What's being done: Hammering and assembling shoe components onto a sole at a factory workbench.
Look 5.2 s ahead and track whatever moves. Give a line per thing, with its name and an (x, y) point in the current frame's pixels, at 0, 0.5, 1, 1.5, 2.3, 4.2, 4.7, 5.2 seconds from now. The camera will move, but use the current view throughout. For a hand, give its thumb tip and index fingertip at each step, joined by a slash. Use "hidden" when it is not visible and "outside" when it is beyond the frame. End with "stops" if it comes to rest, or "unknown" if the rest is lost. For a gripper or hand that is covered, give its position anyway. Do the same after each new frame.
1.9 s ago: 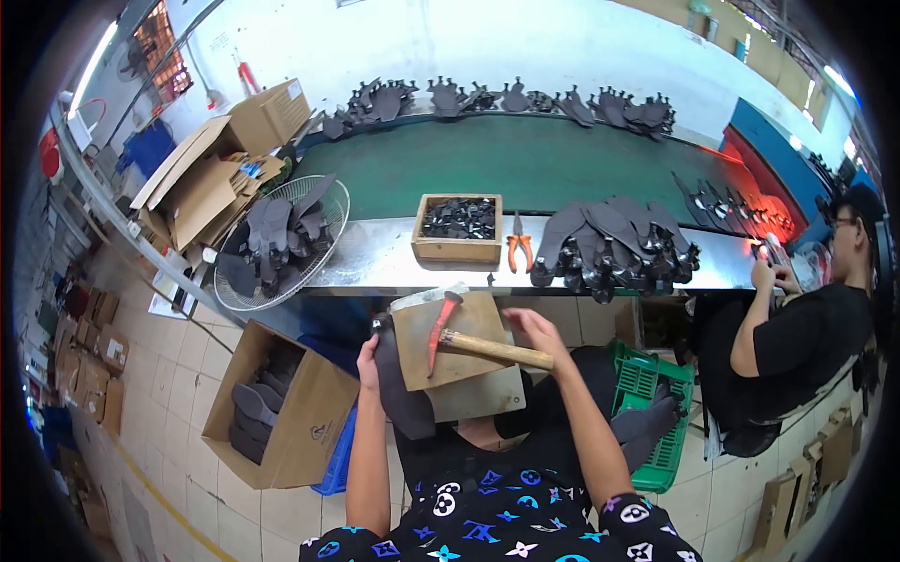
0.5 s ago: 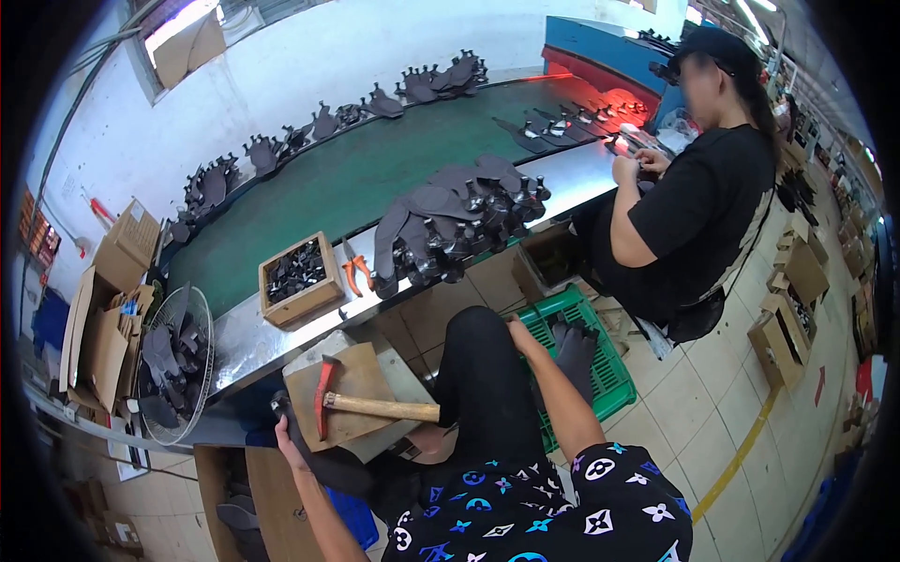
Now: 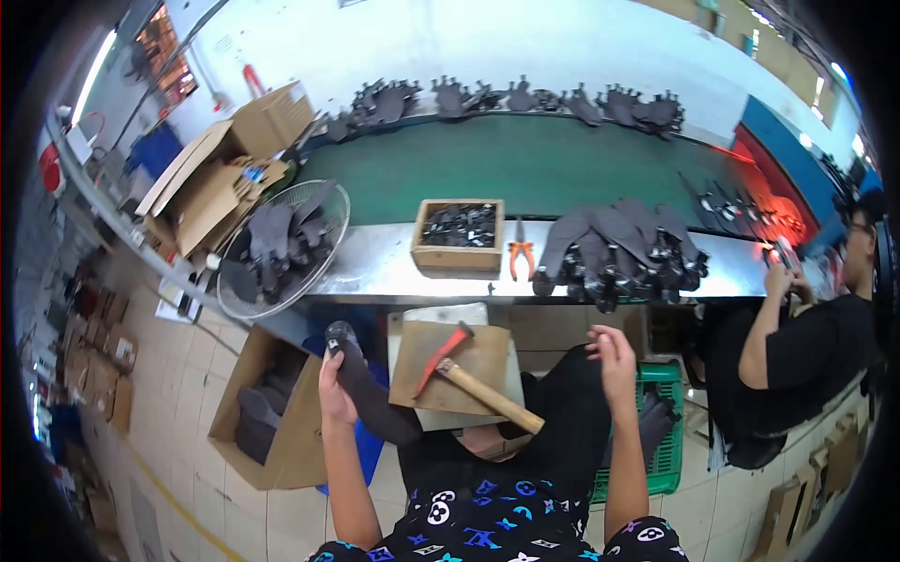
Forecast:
red-headed hammer with wooden handle: (456, 372) (459, 364) (503, 345) (674, 394) (606, 345) (451, 317) (451, 319) (473, 318)
black heeled shoe sole: (368, 393) (353, 375) (344, 368) (459, 334) (459, 334) (473, 384) stops
small black heel tip: hidden hidden hidden hidden (518, 368) hidden hidden (457, 323)
left hand: (338, 357)/(347, 342) (343, 347)/(356, 344) (348, 342)/(335, 317) (479, 278)/(466, 259) (505, 365)/(511, 364) (459, 333)/(457, 321) stops
right hand: (595, 342)/(595, 326) (506, 402)/(509, 348) (533, 384)/(547, 352) (649, 393)/(635, 405) (548, 370)/(546, 349) (466, 329)/(464, 313) (471, 333)/(464, 317) (485, 353)/(484, 317)

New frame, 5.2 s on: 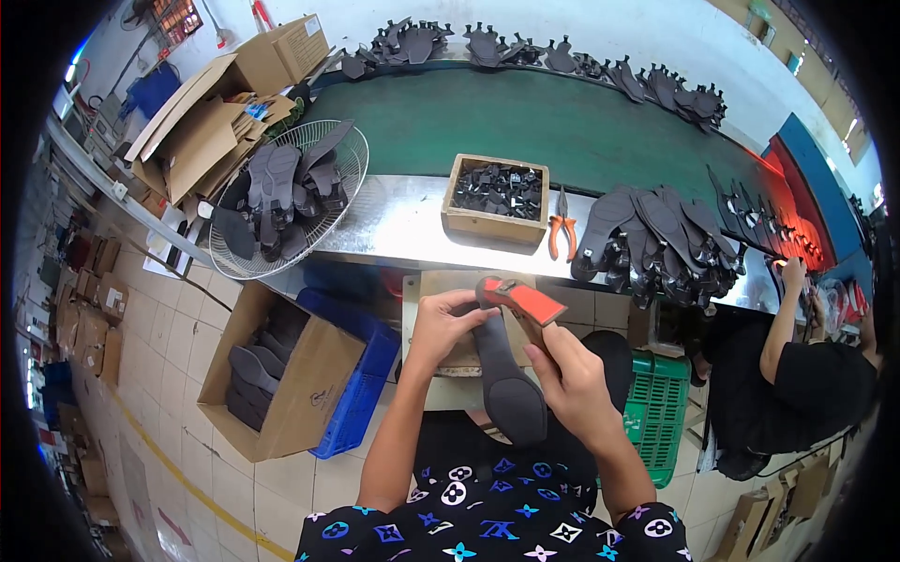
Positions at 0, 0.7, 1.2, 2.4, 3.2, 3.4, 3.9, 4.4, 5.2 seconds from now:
red-headed hammer with wooden handle: (527, 315) (613, 347) (492, 310) (484, 343) (578, 303) (553, 315) (596, 294) (565, 287) (476, 341)
black heeled shoe sole: (505, 374) (501, 373) (508, 452) (519, 527) (488, 401) (495, 376) (485, 375) (487, 402) (519, 559)
small black heel tip: (487, 302) (484, 304) (507, 394) (549, 476) (473, 313) (476, 296) (468, 296) (488, 338) (561, 512)
left hand: (487, 314)/(490, 297) (489, 339)/(451, 266) (509, 417)/(515, 408) (543, 496)/(560, 520) (481, 334)/(481, 314) (477, 311)/(468, 292) (475, 336)/(461, 291) (481, 357)/(480, 343) (542, 521)/(556, 524)
right hand: (529, 351)/(535, 313) (546, 368)/(556, 315) (520, 338)/(507, 304) (570, 489)/(531, 470) (567, 356)/(563, 338) (559, 367)/(565, 340) (587, 360)/(592, 349) (557, 336)/(570, 318) (567, 516)/(548, 498)

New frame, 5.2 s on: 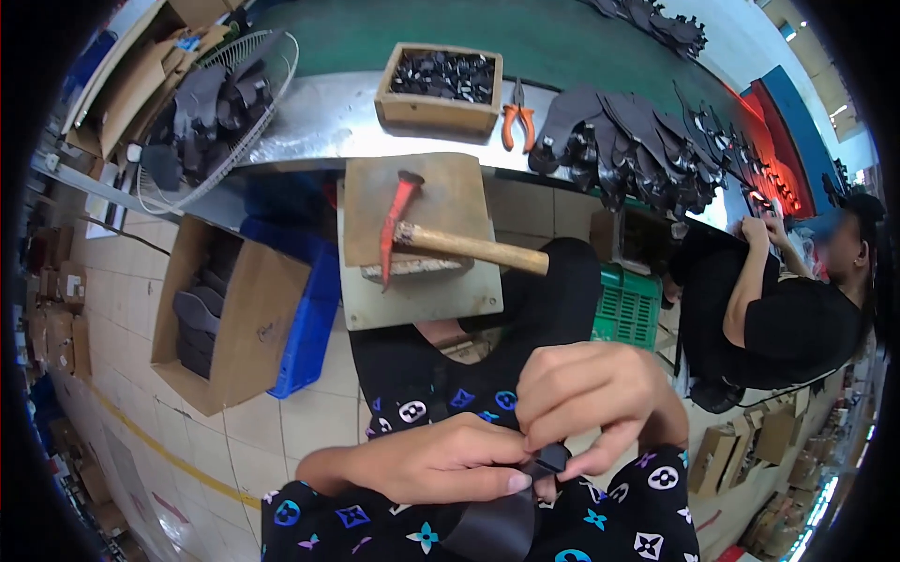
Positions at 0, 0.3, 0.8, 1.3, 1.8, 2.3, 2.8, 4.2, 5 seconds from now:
red-headed hammer with wooden handle: (426, 239) (426, 239) (426, 239) (426, 239) (426, 239) (426, 239) (426, 239) (574, 276) (575, 249)
black heeled shoe sole: (499, 517) (490, 538) (486, 540) (538, 388) (631, 339) stops
black heeled shoe sole: hidden hidden hidden hidden (740, 151) (712, 131) (323, 199) (386, 252) (409, 255)
small black heel tip: (550, 458) (560, 509) (544, 503) hidden hidden hidden hidden hidden hidden
left hand: (526, 473)/(543, 472) (528, 515)/(526, 516) (514, 518)/(501, 505) (540, 345)/(549, 287) (587, 333)/(585, 263) (538, 298)/(536, 242) (360, 192)/(281, 133) (362, 177)/(364, 153) (427, 119)/(431, 96)
right hand: (559, 464)/(531, 441) (565, 521)/(560, 480) (552, 513)/(550, 471) (544, 435)/(520, 377) (647, 303)/(655, 305) (687, 122)/(687, 123) (501, 215)/(523, 100) (542, 298)/(532, 305) (536, 270)/(525, 259)

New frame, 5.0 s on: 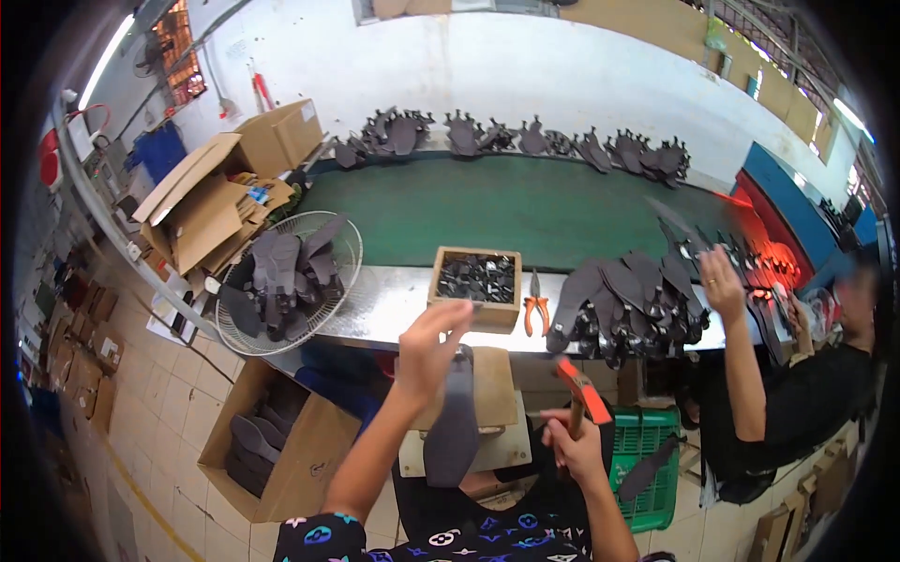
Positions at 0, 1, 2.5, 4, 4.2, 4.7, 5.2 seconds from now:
red-headed hammer with wooden handle: (578, 403) (513, 350) (485, 377) (458, 396) stops
black heeled shoe sole: (454, 419) (463, 429) (484, 440) (486, 533) (486, 540) (288, 244) hidden
black heeled shoe sole: hidden hidden hidden hidden hidden (679, 277) (432, 416)
small black heel tip: (474, 306) (489, 372) (468, 377) (514, 491) (519, 498) hidden hidden
left hand: (464, 322)/(466, 306) (467, 366)/(464, 355) (472, 390)/(466, 370) (512, 508)/(533, 529) (519, 520)/(536, 544) (224, 306)/(194, 308) (427, 369)/(401, 361)
right hand: (551, 423)/(543, 415) (497, 380)/(500, 366) (506, 415)/(503, 373) (521, 470)/(500, 493) (532, 486)/(504, 504) (674, 292)/(699, 288) (499, 487)/(462, 446)

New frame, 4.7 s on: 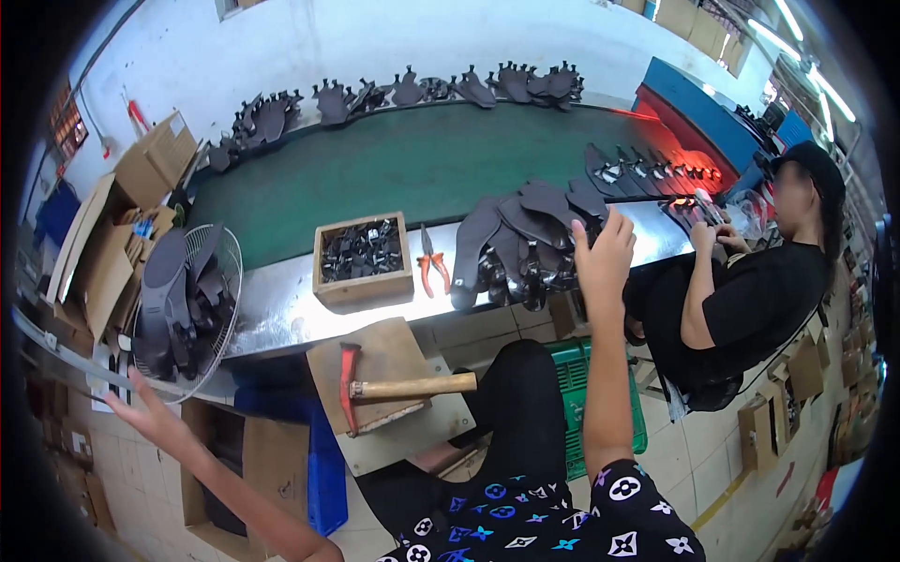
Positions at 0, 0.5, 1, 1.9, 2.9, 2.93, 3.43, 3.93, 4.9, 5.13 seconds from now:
red-headed hammer with wooden handle: (377, 389) (377, 389) (377, 389) (533, 415) (513, 393) (516, 390) (500, 382) (400, 316) (362, 361) (373, 333)
black heeled shoe sole: (585, 204) (325, 434) (162, 298) hidden hidden hidden hidden hidden hidden hidden
black heeled shoe sole: (548, 201) (548, 201) (550, 202) (378, 421) (376, 418) (376, 418) (376, 418) (382, 407) (417, 418) (413, 414)
small black heel tip: hidden hidden hidden hidden (339, 249) (349, 253) (416, 412) (373, 351) stops
left hand: (126, 369)/(108, 380) (311, 381)/(273, 385) (194, 341)/(156, 318) (348, 346)/(324, 331) (341, 259)/(334, 252) (345, 264)/(339, 255) (413, 430)/(391, 406) (361, 344)/(350, 329) (374, 366)/(365, 346) (374, 363)/(367, 347)
right hand: (582, 221)/(611, 212) (417, 497)/(360, 464) (544, 186)/(556, 187) (541, 430)/(554, 429) (481, 405)/(471, 402) (482, 404)/(471, 397) (429, 423)/(419, 404) (385, 359)/(385, 347) (382, 363)/(365, 349) (387, 363)/(382, 343)

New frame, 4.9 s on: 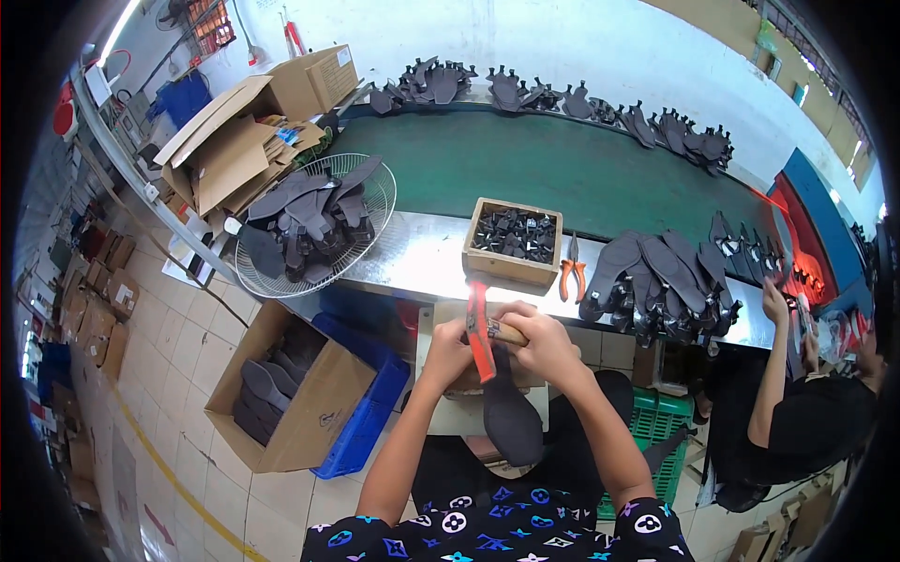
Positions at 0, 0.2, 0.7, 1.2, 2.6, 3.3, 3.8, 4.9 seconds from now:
red-headed hammer with wooden handle: (489, 330) (513, 309) (527, 326) (546, 341) (505, 359) (505, 359) (505, 359) (624, 454)
black heeled shoe sole: (508, 402) (506, 397) (505, 397) (509, 396) (545, 520) (427, 347) (327, 219) hidden
black heeled shoe sole: hidden hidden hidden hidden hidden (702, 266) (684, 243) (486, 368)
small black heel tip: (495, 326) (492, 327) (491, 328) (495, 325) (568, 491) hidden hidden hidden
left hand: (491, 340)/(490, 319) (492, 337)/(491, 320) (495, 343)/(482, 308) (496, 357)/(484, 311) (554, 515)/(579, 491) (397, 353)/(392, 323) (459, 315)/(417, 259) (484, 246)/(480, 242)
right hand: (505, 338)/(496, 320) (514, 340)/(516, 321) (536, 373)/(540, 327) (541, 385)/(548, 348) (553, 502)/(532, 481) (676, 308)/(697, 283) (685, 228)/(682, 232) (605, 468)/(602, 466)

